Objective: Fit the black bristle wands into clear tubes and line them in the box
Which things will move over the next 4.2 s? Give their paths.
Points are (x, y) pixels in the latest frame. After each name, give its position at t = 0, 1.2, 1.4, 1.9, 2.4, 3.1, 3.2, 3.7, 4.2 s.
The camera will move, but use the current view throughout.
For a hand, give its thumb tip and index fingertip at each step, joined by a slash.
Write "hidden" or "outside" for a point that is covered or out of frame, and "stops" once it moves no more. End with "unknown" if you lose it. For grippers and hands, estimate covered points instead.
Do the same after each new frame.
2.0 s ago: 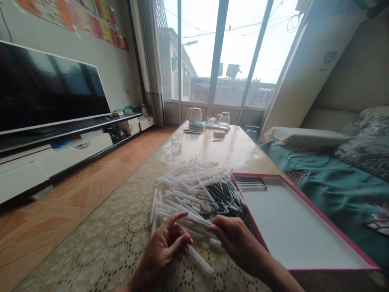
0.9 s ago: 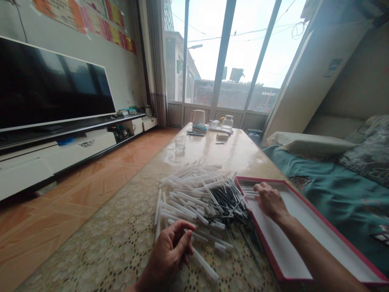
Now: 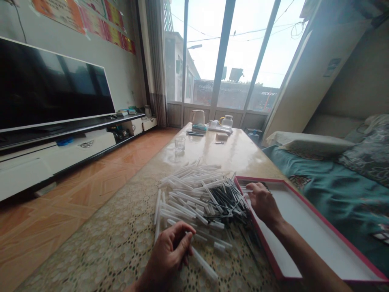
clear plastic tube: hidden (189, 234) (191, 230) (181, 224) (173, 220) (188, 240) (188, 240) (181, 227) (187, 234)
thin black wand: hidden hidden (214, 216) (218, 216) (205, 235) (195, 242) (193, 242) (183, 228) (189, 234)
left hand: (196, 233)/(195, 237) (198, 238)/(201, 231) (191, 228)/(191, 230) (183, 221)/(179, 221) (174, 218)/(172, 218) (195, 241)/(195, 240) (195, 241)/(194, 239) (184, 227)/(183, 227) (192, 232)/(188, 231)
right hand: (250, 192)/(244, 191) (205, 239)/(203, 244) (218, 224)/(216, 231) (224, 223)/(223, 230) (222, 245)/(221, 252) (222, 248)/(219, 249) (232, 239)/(224, 243) (241, 227)/(237, 230) (237, 222)/(231, 225)

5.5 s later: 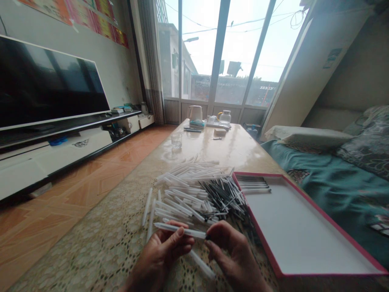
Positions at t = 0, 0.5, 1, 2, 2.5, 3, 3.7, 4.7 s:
right hand: (205, 241)/(208, 243) (207, 236)/(208, 244) (206, 236)/(209, 244) (206, 240)/(208, 244) (213, 233)/(211, 253) (208, 238)/(209, 248) (211, 237)/(211, 254) (210, 238)/(211, 255)

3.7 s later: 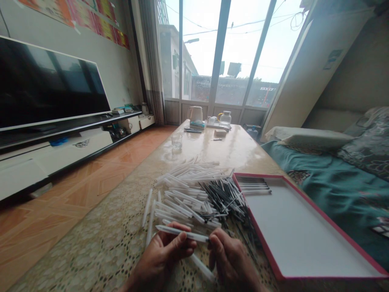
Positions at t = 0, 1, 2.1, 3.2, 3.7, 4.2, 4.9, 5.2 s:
clear plastic tube: (182, 234) (183, 234) (188, 235) (230, 226) (230, 219) (228, 219) (209, 243) (209, 243)
thin black wand: (185, 234) (186, 235) (191, 234) (216, 211) (216, 210) (215, 210) (206, 233) (206, 236)
left hand: (189, 234)/(188, 232) (190, 235)/(188, 233) (188, 234)/(189, 231) (185, 206)/(193, 208) (187, 204)/(190, 205) (188, 201)/(189, 206) (184, 220)/(183, 230) (188, 224)/(186, 234)
right hand: (211, 238)/(211, 256) (210, 240)/(211, 257) (216, 231)/(217, 255) (225, 222)/(221, 224) (226, 223)/(222, 224) (225, 224)/(220, 225) (223, 244)/(217, 243) (219, 243)/(215, 245)

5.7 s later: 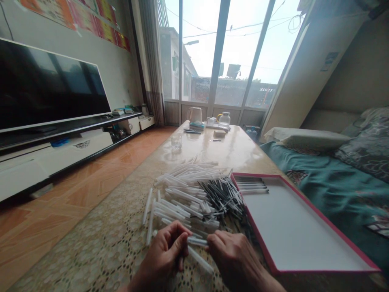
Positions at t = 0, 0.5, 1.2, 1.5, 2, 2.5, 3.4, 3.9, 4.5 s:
clear plastic tube: (204, 242) (203, 250) (260, 195) (251, 196) (255, 194) stops
thin black wand: (204, 242) (203, 249) (260, 194) (252, 196) hidden hidden hidden hidden hidden
clear plastic tube: hidden hidden hidden hidden hidden (197, 215) (183, 225) (177, 222) (179, 223)
thin black wand: hidden hidden hidden hidden hidden hidden (222, 209) (213, 213) (197, 228)
left hand: (191, 233)/(189, 240) (191, 241)/(191, 248) (182, 220)/(184, 216) (181, 219)/(184, 216) (185, 223)/(186, 223) (184, 221)/(184, 222) (187, 224)/(191, 223) (181, 220)/(182, 221) (183, 221)/(184, 222)
right hand: (211, 244)/(213, 255) (206, 251)/(211, 269) (271, 200)/(266, 199) (260, 195)/(258, 200) (250, 192)/(247, 193) (208, 217)/(207, 216) (230, 209)/(224, 210) (227, 208)/(221, 212) (211, 235)/(207, 235)

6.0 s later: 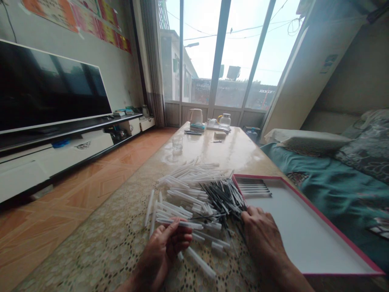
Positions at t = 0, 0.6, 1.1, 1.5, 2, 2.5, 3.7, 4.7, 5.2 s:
clear plastic tube: (179, 223) (182, 224) (184, 225) (184, 226) (185, 227) (185, 227) (187, 228) (187, 229) (189, 234)
thin black wand: (182, 224) (185, 225) (187, 226) (187, 226) (188, 228) (188, 227) (190, 229) (190, 229) (191, 234)
left hand: (182, 224)/(183, 223) (186, 223)/(187, 223) (187, 223)/(189, 223) (188, 223)/(190, 225) (189, 226)/(191, 226) (190, 225)/(192, 225) (191, 226)/(193, 227) (192, 228)/(194, 228) (198, 237)/(200, 229)
right hand: (250, 221)/(244, 227) (213, 232)/(212, 231) (209, 234)/(213, 237) (208, 234)/(212, 237) (211, 230)/(211, 245) (212, 232)/(213, 240) (213, 232)/(214, 250) (212, 235)/(214, 251) (209, 240)/(207, 247)

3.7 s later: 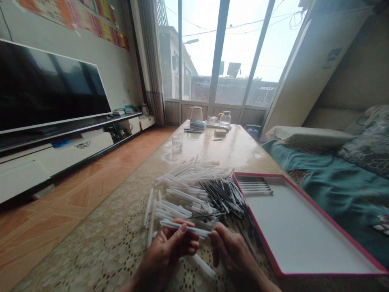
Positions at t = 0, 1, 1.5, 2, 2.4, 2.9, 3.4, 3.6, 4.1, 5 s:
clear plastic tube: (185, 228) (185, 228) (187, 235) (217, 205) (216, 204) (208, 225) (208, 226) (206, 230) (204, 246) (258, 196)
thin black wand: (188, 229) (188, 229) (190, 234) (217, 205) (216, 204) (208, 225) (208, 226) (206, 230) (204, 246) (258, 196)
left hand: (189, 226)/(191, 227) (190, 228)/(192, 228) (197, 237)/(199, 228) (166, 239)/(175, 243) (159, 240)/(166, 240) (184, 226)/(185, 230) (187, 224)/(187, 230) (188, 227)/(188, 233) (195, 242)/(193, 250) (183, 220)/(186, 219)
right hand: (212, 232)/(213, 249) (211, 235)/(213, 251) (208, 240)/(206, 247) (228, 217)/(227, 227) (228, 217)/(226, 226) (228, 228)/(223, 227) (229, 230)/(224, 231) (224, 235)/(218, 237) (212, 252)/(214, 265) (272, 200)/(268, 203)

